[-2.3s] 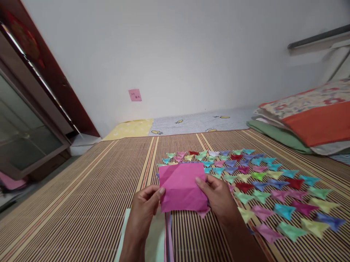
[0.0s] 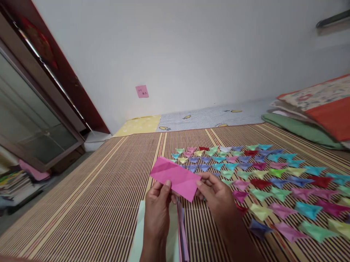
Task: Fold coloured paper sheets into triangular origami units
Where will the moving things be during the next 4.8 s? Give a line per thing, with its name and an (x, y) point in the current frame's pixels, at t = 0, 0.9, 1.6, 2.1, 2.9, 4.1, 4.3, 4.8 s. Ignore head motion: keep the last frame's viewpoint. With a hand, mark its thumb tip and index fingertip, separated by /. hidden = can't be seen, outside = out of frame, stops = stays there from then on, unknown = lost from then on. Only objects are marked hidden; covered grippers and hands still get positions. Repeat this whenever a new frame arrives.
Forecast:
magenta origami paper sheet: (176, 178) (174, 172) (188, 177) (191, 187) (182, 178) (192, 194) stops
left hand: (174, 179)/(174, 185) (181, 181)/(180, 186) (186, 184)/(187, 188) (175, 183)/(178, 180) (183, 183)/(184, 185) (189, 186)/(190, 193) (189, 187)/(190, 193) (189, 187)/(188, 196)
right hand: (196, 180)/(195, 176) (188, 185)/(190, 195) (197, 179)/(193, 171) (201, 191)/(198, 190) (194, 184)/(196, 193) (197, 184)/(194, 187) (196, 184)/(194, 189) (197, 184)/(196, 187)

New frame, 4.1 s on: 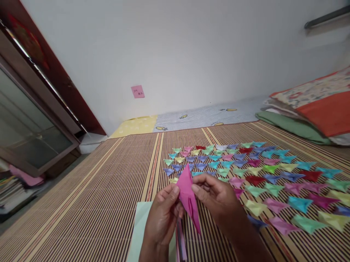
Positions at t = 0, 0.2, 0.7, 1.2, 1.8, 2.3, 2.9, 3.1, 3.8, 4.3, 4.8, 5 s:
magenta origami paper sheet: (188, 194) (187, 195) (187, 195) (187, 190) (180, 189) (178, 197) (186, 188) (192, 189) (192, 203) (177, 197) stops
left hand: (184, 186)/(186, 193) (185, 186)/(185, 192) (184, 186)/(184, 196) (182, 183)/(184, 194) (182, 188)/(175, 172) (177, 193)/(178, 183) (183, 185)/(186, 180) (186, 189)/(191, 179) (181, 188)/(184, 186) (169, 183)/(178, 188) (166, 179)/(178, 188) (166, 178)/(179, 188)
right hand: (192, 184)/(190, 186) (191, 183)/(189, 189) (192, 184)/(191, 186) (191, 189)/(189, 192) (190, 187)/(184, 194) (193, 185)/(183, 187) (194, 179)/(198, 187) (195, 180)/(197, 184) (190, 181)/(191, 190) (188, 188)/(182, 181) (182, 206)/(177, 196) (180, 207)/(176, 195)

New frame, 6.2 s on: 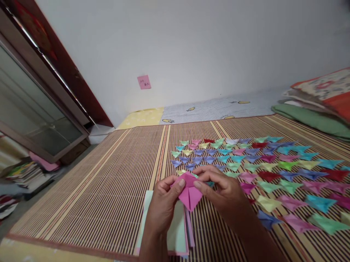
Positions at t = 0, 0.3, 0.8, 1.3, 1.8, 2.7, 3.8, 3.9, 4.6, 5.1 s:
magenta origami paper sheet: (189, 192) (190, 190) (192, 194) (191, 196) (193, 198) (186, 186) (190, 186) (189, 186) (188, 187) (181, 182)
left hand: (186, 180)/(188, 186) (193, 185)/(193, 184) (197, 188)/(192, 192) (198, 188)/(192, 196) (202, 193)/(196, 195) (189, 182)/(183, 189) (187, 178)/(180, 186) (186, 178)/(180, 186) (186, 177)/(178, 185) (178, 176)/(171, 184)
right hand: (196, 181)/(197, 190) (197, 178)/(198, 190) (197, 178)/(200, 191) (196, 181)/(195, 187) (197, 179)/(200, 191) (197, 178)/(201, 188) (199, 177)/(202, 186) (198, 177)/(202, 186) (198, 177)/(203, 187) (201, 171)/(200, 180)

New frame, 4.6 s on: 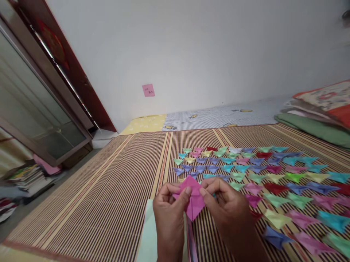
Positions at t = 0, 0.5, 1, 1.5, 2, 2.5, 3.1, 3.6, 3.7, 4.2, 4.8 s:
magenta origami paper sheet: (191, 197) (185, 192) (187, 194) (187, 196) (189, 206) (192, 206) (202, 208) (186, 182) (190, 184) (190, 192) (189, 189)
left hand: (190, 187)/(181, 195) (182, 186)/(174, 193) (185, 185)/(176, 191) (181, 184)/(169, 181) (194, 202)/(190, 201) (194, 197)/(195, 198) (202, 207)/(195, 210) (189, 187)/(186, 181) (194, 191)/(189, 187) (195, 194)/(190, 192) (193, 192)/(186, 187)
right hand: (202, 188)/(207, 199) (205, 181)/(204, 190) (198, 186)/(202, 204) (195, 189)/(200, 205) (194, 196)/(203, 211) (206, 183)/(210, 195) (207, 182)/(204, 191) (193, 189)/(193, 195) (197, 187)/(198, 196) (203, 187)/(201, 198) (199, 188)/(195, 195)

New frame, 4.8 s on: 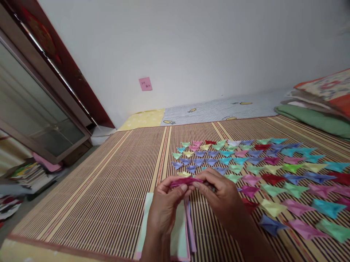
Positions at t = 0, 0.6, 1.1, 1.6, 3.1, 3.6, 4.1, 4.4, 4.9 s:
left hand: (190, 185)/(184, 180) (186, 180)/(185, 181) (189, 180)/(188, 182) (187, 182)/(188, 189) (185, 180)/(177, 177) (188, 180)/(184, 181) (184, 178)/(183, 182) stops
right hand: (196, 181)/(193, 188) (192, 178)/(192, 187) (193, 178)/(192, 186) (195, 178)/(195, 186) (198, 179)/(199, 190) (195, 181)/(197, 191) (194, 180)/(197, 188) (197, 178)/(199, 180) (192, 181)/(194, 194)

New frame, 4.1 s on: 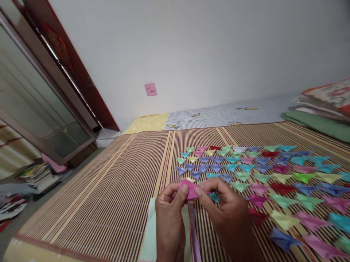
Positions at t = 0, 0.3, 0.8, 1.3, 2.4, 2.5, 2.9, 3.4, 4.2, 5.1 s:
magenta origami paper sheet: (189, 190) (189, 188) (190, 190) (195, 193) (205, 194) (205, 195) (192, 190) (191, 189) (206, 193) (196, 190)
left hand: (190, 184)/(189, 188) (187, 183)/(185, 187) (190, 184)/(187, 188) (192, 187)/(191, 193) (197, 187)/(200, 204) (205, 195)/(202, 204) (198, 195)/(193, 200) (195, 190)/(193, 200) (189, 190)/(191, 196) (197, 192)/(199, 189)
right hand: (199, 187)/(202, 195) (202, 185)/(205, 187) (197, 188)/(199, 201) (193, 196)/(201, 208) (208, 180)/(208, 189) (207, 181)/(206, 190) (197, 190)/(199, 198) (209, 183)/(214, 195) (205, 181)/(207, 190) (200, 179)/(196, 187)

